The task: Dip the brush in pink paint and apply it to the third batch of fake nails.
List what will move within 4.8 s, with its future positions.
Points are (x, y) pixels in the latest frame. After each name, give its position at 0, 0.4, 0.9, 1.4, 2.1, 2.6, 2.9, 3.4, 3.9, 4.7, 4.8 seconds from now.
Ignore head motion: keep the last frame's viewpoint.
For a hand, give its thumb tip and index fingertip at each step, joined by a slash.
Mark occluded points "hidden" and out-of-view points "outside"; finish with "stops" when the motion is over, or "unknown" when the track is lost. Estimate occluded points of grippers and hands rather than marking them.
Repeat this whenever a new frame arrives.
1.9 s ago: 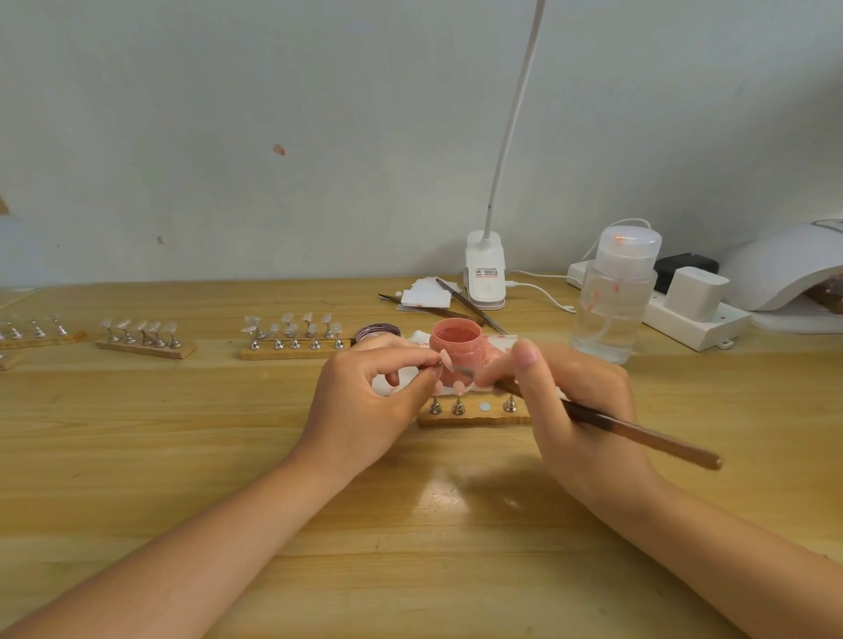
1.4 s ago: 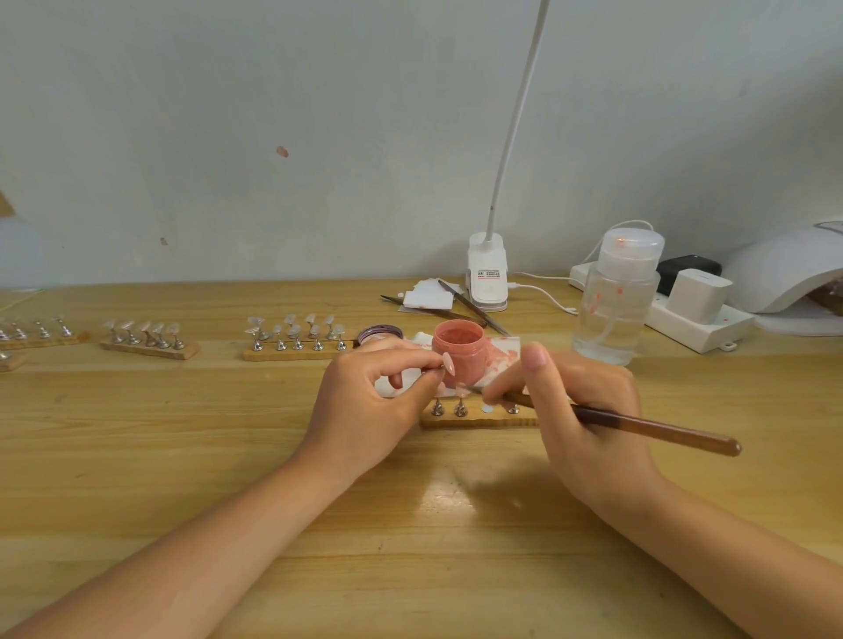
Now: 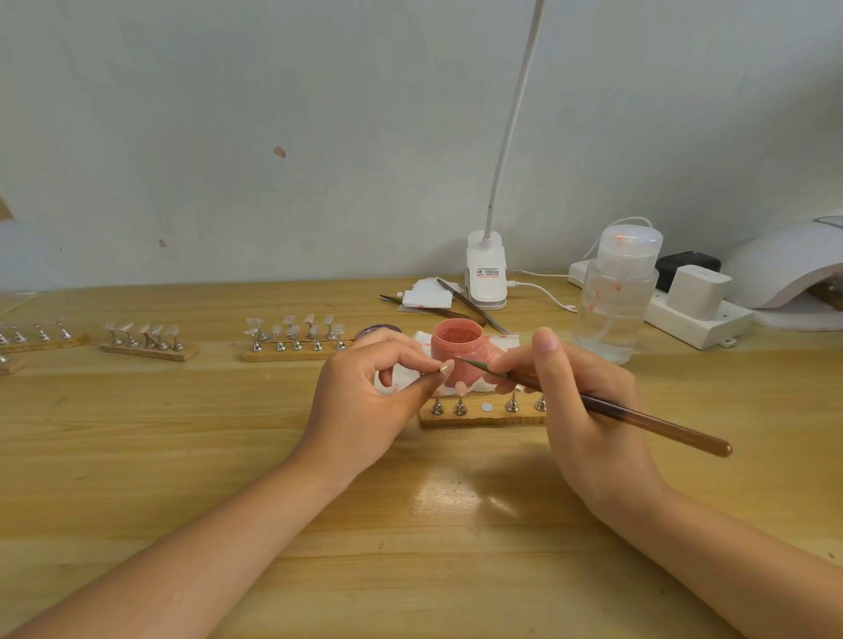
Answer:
brown-handled nail brush: (593, 403) (583, 410) (576, 408) (582, 408) (590, 420) (577, 410) (576, 410) (582, 410) (600, 410) (592, 406) (593, 406)
left hand: (449, 373)/(446, 371) (445, 375)/(447, 374) (444, 377)/(446, 376) (443, 379)/(446, 373) (438, 376)/(441, 375) (443, 369)/(456, 353) (445, 370)/(456, 355) (447, 372)/(458, 353) (442, 375)/(457, 356) (445, 373)/(458, 359) (446, 372)/(458, 365)
right hand: (530, 332)/(486, 371) (513, 342)/(472, 387) (504, 336)/(467, 379) (510, 333)/(471, 378) (522, 349)/(471, 399) (519, 340)/(469, 376) (508, 340)/(468, 383) (512, 335)/(471, 380) (534, 336)/(483, 388) (524, 332)/(484, 392) (521, 327)/(478, 378)

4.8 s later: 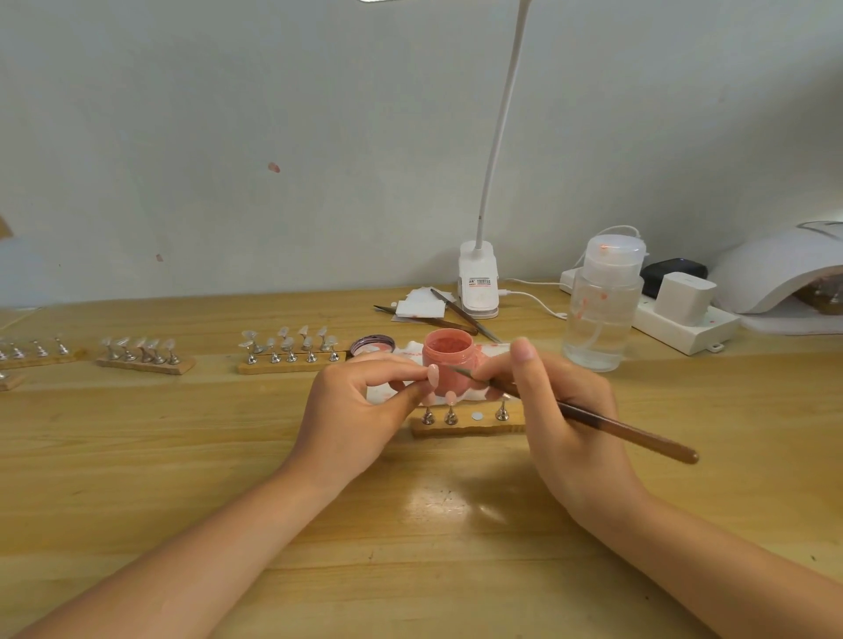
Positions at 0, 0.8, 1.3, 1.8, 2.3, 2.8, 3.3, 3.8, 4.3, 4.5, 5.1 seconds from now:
brown-handled nail brush: (574, 414) (579, 418) (574, 414) (564, 416) (523, 415) (556, 399) (541, 408) (554, 407) (555, 402) (548, 406) (527, 417)
fake nail on metal peg: (432, 377) (431, 378) (430, 375) (436, 376) (451, 387) (485, 385) (477, 408) stops
fake nail on metal peg: (496, 410) (496, 410) (496, 410) (496, 410) (496, 410) (496, 410) (496, 410) (496, 410) (507, 402) (498, 386) (469, 388)
left hand: (435, 382)/(446, 375) (438, 380)/(445, 367) (435, 382)/(443, 374) (451, 388)/(458, 370) (466, 407)/(471, 388) (473, 429)/(450, 373) (457, 431)/(443, 387) (456, 429)/(443, 383) (455, 428)/(444, 385) (465, 419)/(455, 380) (460, 399)/(478, 380)
right hand: (504, 338)/(465, 387) (500, 344)/(463, 396) (503, 349)/(465, 400) (494, 346)/(472, 367) (438, 400)/(462, 374) (477, 387)/(494, 366) (468, 408)/(482, 387) (480, 412)/(492, 392) (492, 388)/(510, 375) (484, 385)/(499, 369) (456, 396)/(472, 372)

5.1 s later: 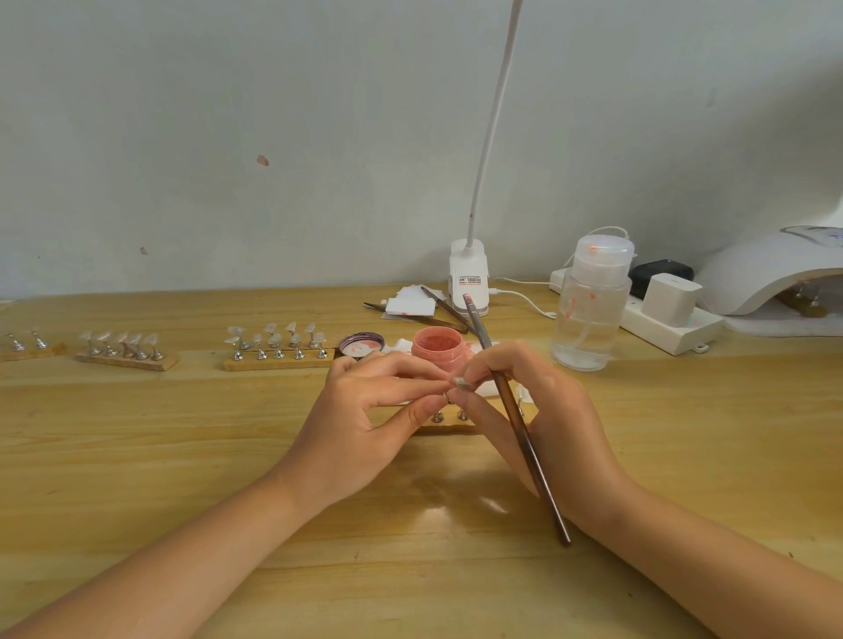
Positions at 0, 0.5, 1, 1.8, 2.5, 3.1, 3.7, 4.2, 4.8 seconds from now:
brown-handled nail brush: (515, 415) (509, 409) (558, 397) (484, 283) (517, 278) (535, 275) (587, 330) (563, 435) (560, 429)
fake nail on metal peg: (456, 386) (451, 384) (391, 343) (399, 357) (402, 359) (402, 358) (417, 362) (423, 375) (426, 381)
left hand: (448, 397)/(467, 378) (447, 403)/(461, 382) (390, 354)/(397, 354) (411, 367)/(420, 349) (410, 372)/(417, 364) (409, 372)/(416, 362) (424, 379)/(432, 366) (434, 385)/(440, 372) (429, 389)/(438, 373)
right hand: (444, 394)/(461, 370) (442, 394)/(453, 359) (490, 344)/(465, 339) (424, 283)/(464, 309) (466, 257)/(495, 298) (492, 254)/(510, 282) (529, 285)/(501, 299) (507, 360)/(453, 390) (506, 357)/(454, 394)

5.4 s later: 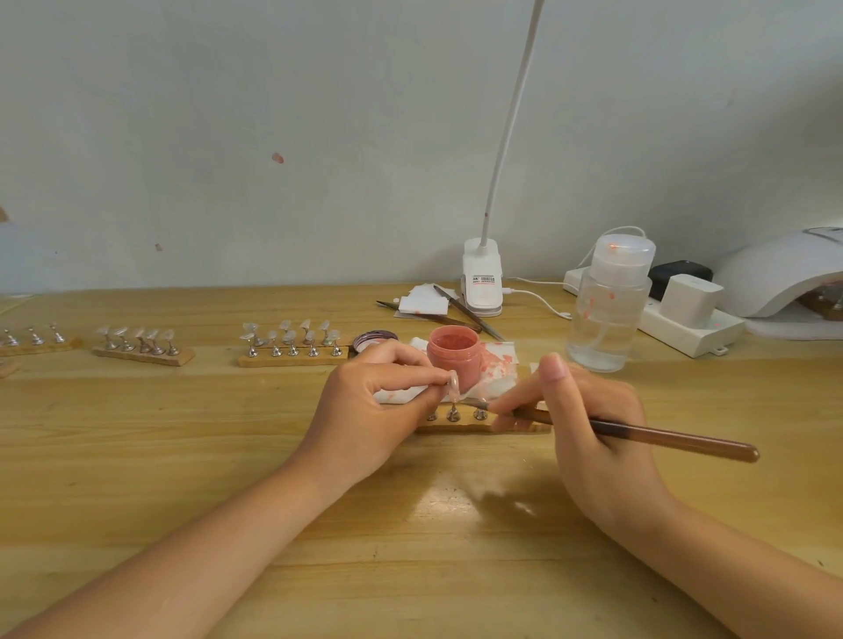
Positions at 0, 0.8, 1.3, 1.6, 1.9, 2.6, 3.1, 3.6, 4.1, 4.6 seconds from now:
brown-handled nail brush: (615, 430) (604, 430) (582, 431) (588, 429) (601, 419) (582, 434) (578, 433) (579, 430) (598, 422) (597, 418)
right hand: (546, 353)/(486, 401) (543, 354)/(486, 408) (523, 353)/(475, 398) (527, 352)/(477, 402) (532, 353)/(489, 376) (516, 364)/(465, 401) (514, 366)/(467, 404) (505, 361)/(468, 402) (522, 348)/(477, 393) (534, 348)/(481, 403)

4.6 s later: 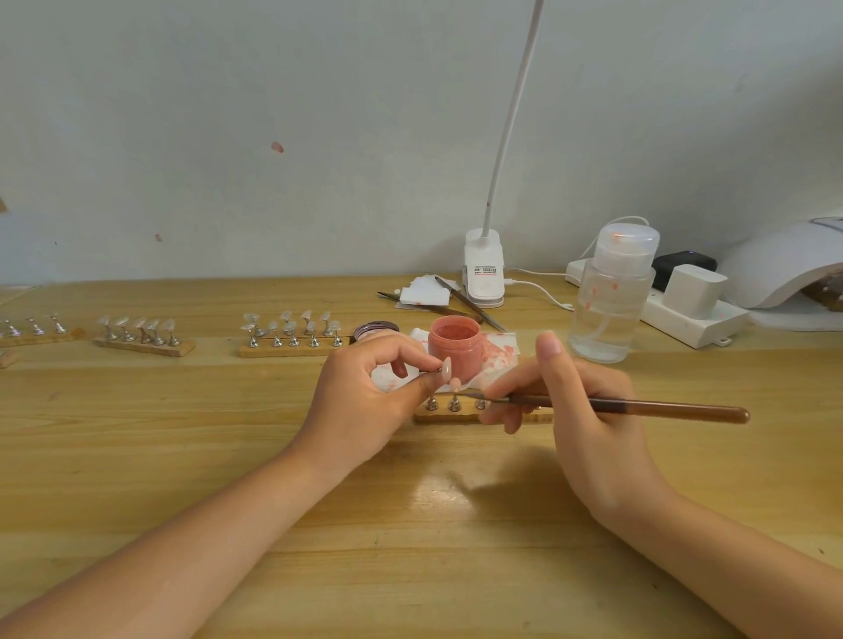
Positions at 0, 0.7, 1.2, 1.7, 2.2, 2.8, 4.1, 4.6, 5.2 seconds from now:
brown-handled nail brush: (599, 406) (581, 416) (566, 428) (566, 429) (581, 430) (587, 426) (563, 431) (559, 400) (546, 397)
fake nail on metal peg: (445, 369) (446, 370) (440, 370) (441, 371) (443, 370) (444, 360) (447, 371) (459, 379) (467, 382)
left hand: (454, 371)/(447, 370) (448, 374)/(447, 372) (447, 372)/(446, 368) (448, 372)/(446, 370) (451, 368)/(445, 366) (448, 367)/(460, 359) (442, 375)/(460, 364) (467, 389)/(473, 363) (478, 403)/(482, 362)
right hand: (537, 336)/(483, 392) (503, 347)/(470, 396) (472, 374)/(471, 368) (497, 362)/(463, 389) (507, 353)/(470, 392) (518, 351)/(482, 380) (500, 359)/(465, 383) (481, 372)/(478, 354) (462, 389)/(482, 362)

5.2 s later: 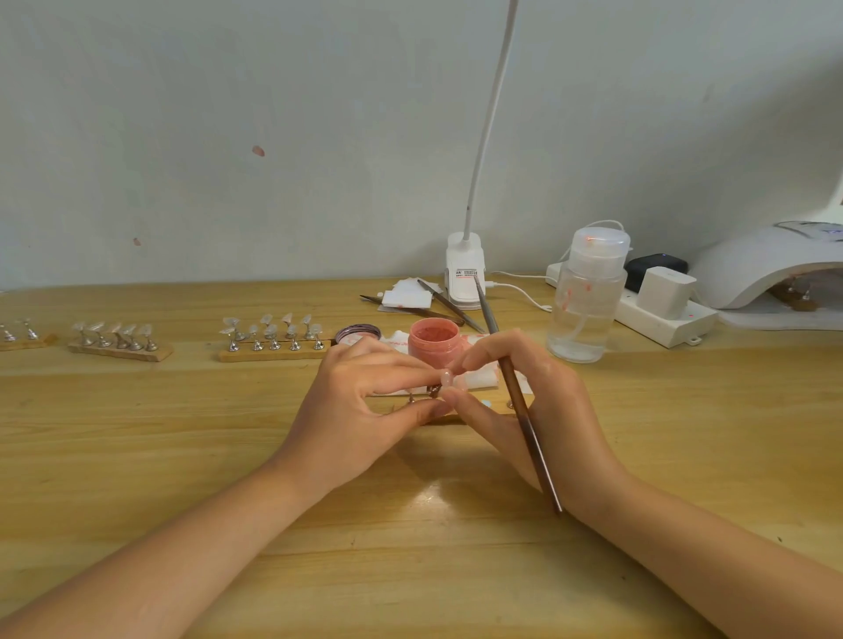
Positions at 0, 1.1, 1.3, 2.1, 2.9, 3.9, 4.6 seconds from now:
brown-handled nail brush: (518, 395) (561, 383) (564, 383) (518, 396) (559, 263) (514, 268) (563, 360)
fake nail on metal peg: (443, 382) (478, 391) stops
fake nail on metal peg: (511, 402) (511, 402) (509, 390) (450, 382) (409, 352) (406, 351) (414, 353)
left hand: (453, 403)/(457, 362) (433, 413)/(428, 367) (433, 412)/(427, 365) (458, 396)/(440, 381) (409, 362)/(425, 353) (407, 365)/(421, 354) (413, 368)/(425, 354)
right hand: (438, 390)/(456, 362) (490, 393)/(502, 367) (499, 391)/(508, 369) (438, 387)/(460, 360) (517, 212)/(475, 259) (473, 240)/(488, 283) (509, 314)/(487, 302)

